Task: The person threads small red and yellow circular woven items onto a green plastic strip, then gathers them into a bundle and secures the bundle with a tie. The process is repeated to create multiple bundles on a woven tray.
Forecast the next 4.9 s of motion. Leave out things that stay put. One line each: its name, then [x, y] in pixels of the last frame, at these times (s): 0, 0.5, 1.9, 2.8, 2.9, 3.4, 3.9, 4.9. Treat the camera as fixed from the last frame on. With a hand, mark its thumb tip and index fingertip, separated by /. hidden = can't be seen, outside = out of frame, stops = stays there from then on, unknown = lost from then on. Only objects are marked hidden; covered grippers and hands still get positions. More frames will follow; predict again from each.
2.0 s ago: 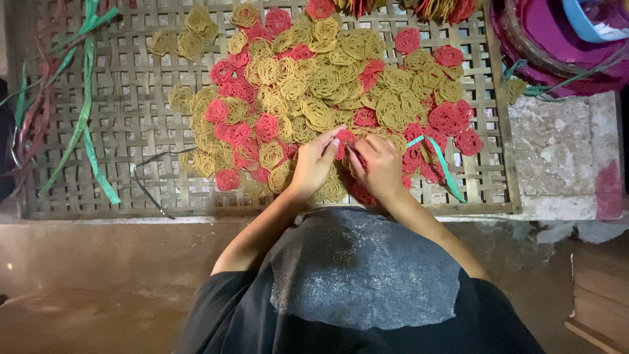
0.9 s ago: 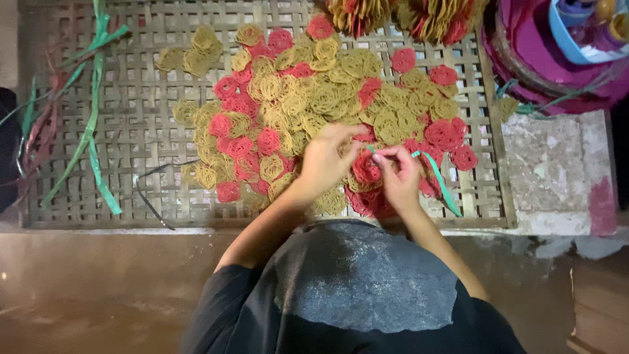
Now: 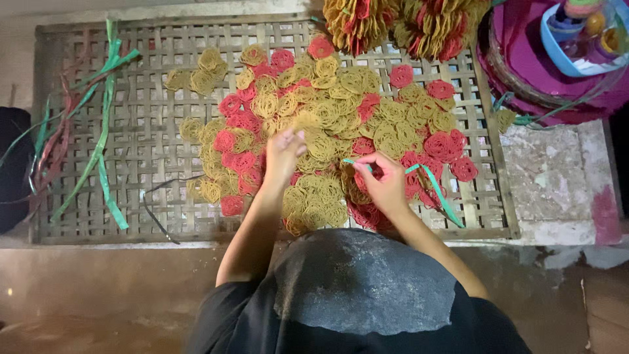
yellow woven disc: [306, 124] [343, 155] [361, 165] [365, 179] [362, 178] hidden hidden hidden
yellow woven disc: hidden hidden hidden hidden [326, 112] [335, 146] [347, 150] [359, 166]
left hand: [302, 133]/[303, 120] [339, 163]/[346, 162] [356, 163]/[359, 159] [333, 128]/[335, 102] [330, 125]/[330, 102] [327, 148]/[336, 131] [339, 156]/[349, 138] [351, 155]/[356, 148]
right hand: [356, 165]/[357, 165] [351, 162]/[354, 160] [377, 171]/[375, 164] [375, 167]/[371, 163] [371, 168]/[366, 163] [354, 154]/[356, 152] [359, 154]/[361, 154] [367, 160]/[364, 153]

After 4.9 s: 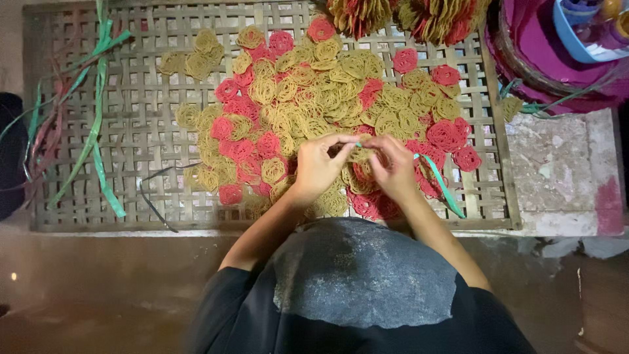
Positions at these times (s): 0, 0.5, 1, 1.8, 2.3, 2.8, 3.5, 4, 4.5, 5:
yellow woven disc: [360, 155] [365, 167] [365, 162] hidden hidden hidden hidden hidden hidden hidden
yellow woven disc: hidden hidden [293, 120] [331, 141] [340, 143] [368, 156] [364, 165] [365, 162] [354, 165] hidden
yellow woven disc: hidden hidden hidden hidden hidden hidden hidden hidden [290, 122] [323, 136]
left hand: [351, 144]/[357, 136] [355, 139]/[360, 126] [279, 120]/[277, 102] [320, 140]/[327, 126] [334, 147]/[342, 129] [356, 146]/[358, 144] [366, 144]/[363, 140] [368, 144]/[368, 142] [299, 123]/[288, 106] [314, 131]/[322, 118]
right hand: [368, 149]/[365, 141] [376, 156]/[374, 152] [381, 139]/[378, 135] [341, 147]/[343, 144] [344, 146]/[345, 145] [392, 142]/[393, 130] [373, 160]/[374, 149] [381, 160]/[381, 143] [363, 152]/[360, 145] [340, 147]/[344, 148]

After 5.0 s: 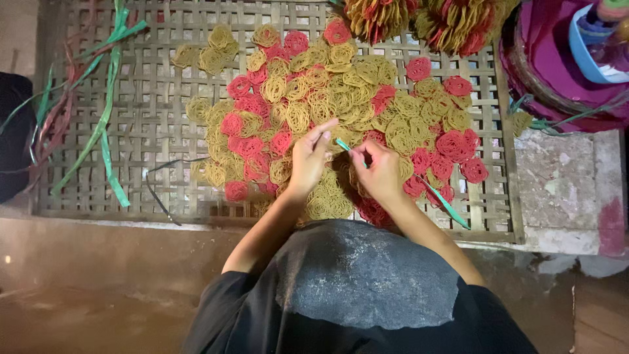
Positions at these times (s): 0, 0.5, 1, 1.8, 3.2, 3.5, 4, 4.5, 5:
yellow woven disc: [335, 140] [359, 146] [368, 173] [366, 167] hidden hidden hidden hidden hidden
yellow woven disc: hidden hidden hidden [319, 138] [366, 151] [372, 160] [369, 161] hidden hidden
left hand: [327, 133]/[335, 121] [348, 152]/[362, 138] [372, 146]/[385, 132] [313, 141]/[320, 128] [354, 143]/[363, 132] [366, 139]/[375, 130] [327, 137]/[334, 121] [316, 141]/[325, 128] [321, 144]/[328, 132]
right hand: [353, 152]/[355, 152] [360, 152]/[361, 153] [376, 152]/[373, 146] [367, 149]/[363, 143] [378, 155]/[377, 148] [389, 158]/[389, 142] [382, 148]/[382, 147] [354, 151]/[357, 149] [348, 150]/[352, 149]

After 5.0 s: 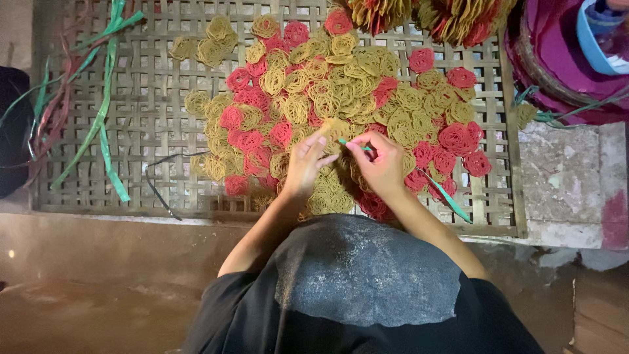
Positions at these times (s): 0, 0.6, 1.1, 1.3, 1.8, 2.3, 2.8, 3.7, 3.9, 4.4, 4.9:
yellow woven disc: [333, 132] [349, 134] [363, 149] [367, 149] [371, 153] [366, 160] hidden hidden hidden hidden hidden
yellow woven disc: hidden hidden hidden hidden hidden [332, 152] [342, 149] [371, 158] [372, 163] [369, 159] [361, 155]
left hand: [322, 138]/[329, 125] [339, 150]/[345, 131] [350, 143]/[359, 132] [348, 133]/[357, 119] [353, 155]/[355, 144] [328, 152]/[333, 139] [338, 152]/[342, 134] [368, 143]/[379, 135] [376, 144]/[387, 131] [254, 87]/[232, 57] [262, 88]/[263, 79]
right hand: [350, 144]/[354, 143] [350, 144]/[356, 145] [365, 147]/[368, 132] [382, 147]/[380, 142] [388, 139]/[385, 138] [366, 155]/[367, 153] [355, 161]/[362, 161] [388, 147]/[392, 129] [378, 147]/[378, 140] [394, 142]/[388, 140] [384, 139]/[378, 135]

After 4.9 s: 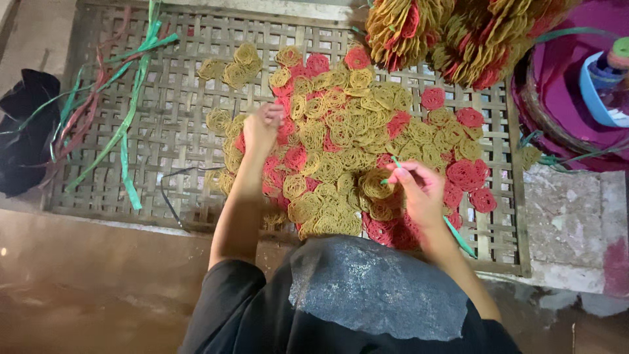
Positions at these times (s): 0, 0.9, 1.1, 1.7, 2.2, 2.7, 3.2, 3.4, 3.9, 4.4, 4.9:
red woven disc: [282, 120] [330, 148] [350, 159] [371, 167] [371, 187] [367, 186] [366, 187] [366, 187] hidden hidden hidden
red woven disc: hidden hidden hidden hidden [280, 111] [301, 112] [351, 154] [363, 158] [366, 176] [369, 185] [366, 183]
red woven disc: hidden hidden hidden hidden hidden hidden hidden hidden hidden [282, 127] [340, 148]
left hand: [286, 113]/[287, 106] [320, 139]/[323, 136] [340, 154]/[342, 151] [356, 172]/[367, 164] [291, 123]/[283, 98] [297, 110]/[307, 115] [345, 157]/[351, 137] [352, 170]/[366, 150] [364, 176]/[383, 157] [286, 138]/[275, 106] [331, 148]/[342, 148]
right hand: [400, 171]/[394, 166] [365, 173]/[364, 171] [366, 171]/[367, 170] [389, 165]/[391, 153] [393, 173]/[387, 171] [372, 164]/[370, 164] [365, 158]/[369, 159] [367, 161]/[371, 162] [386, 171]/[390, 151] [390, 169]/[383, 168] [365, 164]/[365, 160]

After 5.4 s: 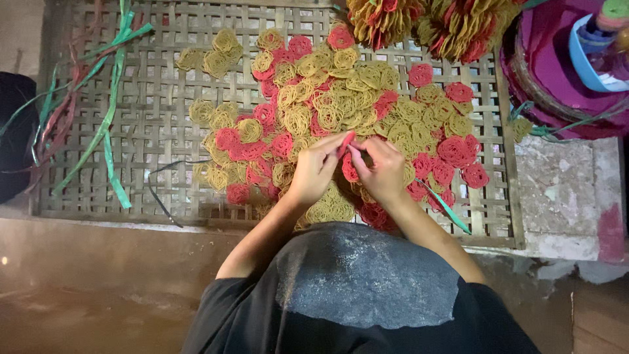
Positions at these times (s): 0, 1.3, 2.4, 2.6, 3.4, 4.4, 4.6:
green plastic strip with threaded discs: [368, 185] [366, 186] [361, 189] [356, 188] [343, 186] [346, 197] [346, 197]
red woven disc: [347, 143] [354, 170] [346, 176] [339, 181] hidden hidden hidden
yellow woven disc: hidden [294, 118] [344, 143] [338, 154] [294, 194] [329, 199] [329, 199]
yellow woven disc: hidden hidden hidden hidden [295, 119] [308, 138] [296, 147]
left hand: [335, 152]/[347, 134] [302, 129]/[287, 105] [334, 147]/[343, 135] [329, 147]/[339, 137] [293, 132]/[298, 121] [299, 138]/[298, 135] [283, 146]/[283, 143]
right hand: [351, 148]/[355, 146] [371, 154]/[367, 151] [346, 152]/[350, 150] [353, 147]/[351, 139] [309, 211]/[309, 200] [344, 163]/[334, 148] [332, 185]/[320, 173]

